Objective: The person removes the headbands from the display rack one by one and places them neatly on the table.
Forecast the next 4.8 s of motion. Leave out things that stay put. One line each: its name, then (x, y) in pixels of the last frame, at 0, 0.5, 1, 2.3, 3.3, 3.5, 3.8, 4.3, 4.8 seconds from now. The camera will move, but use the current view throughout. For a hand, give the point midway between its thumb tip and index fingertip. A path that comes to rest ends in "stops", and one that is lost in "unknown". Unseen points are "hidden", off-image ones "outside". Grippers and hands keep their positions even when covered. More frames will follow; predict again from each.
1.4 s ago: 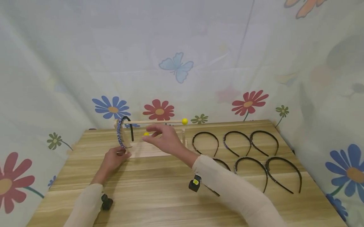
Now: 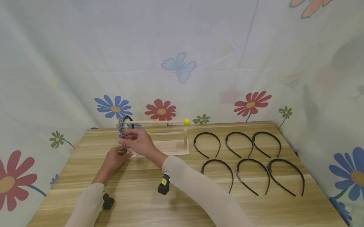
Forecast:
blue beaded black headband: (123, 128) (123, 128) (124, 127) (145, 123) (154, 119) (155, 118) (159, 116) (172, 113) (184, 110)
right hand: (119, 137) (118, 137) (121, 137) (142, 131) (150, 128) (150, 127) (155, 124) (167, 121) (179, 118)

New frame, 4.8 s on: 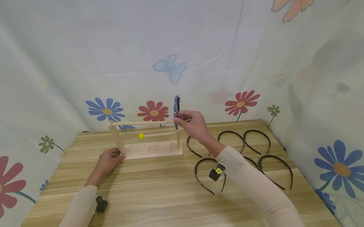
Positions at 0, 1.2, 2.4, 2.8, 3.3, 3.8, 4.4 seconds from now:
blue beaded black headband: (176, 110) (184, 122) (173, 158) (173, 163) (172, 167) (173, 169) (172, 171)
right hand: (171, 118) (175, 128) (162, 159) (160, 163) (159, 166) stops

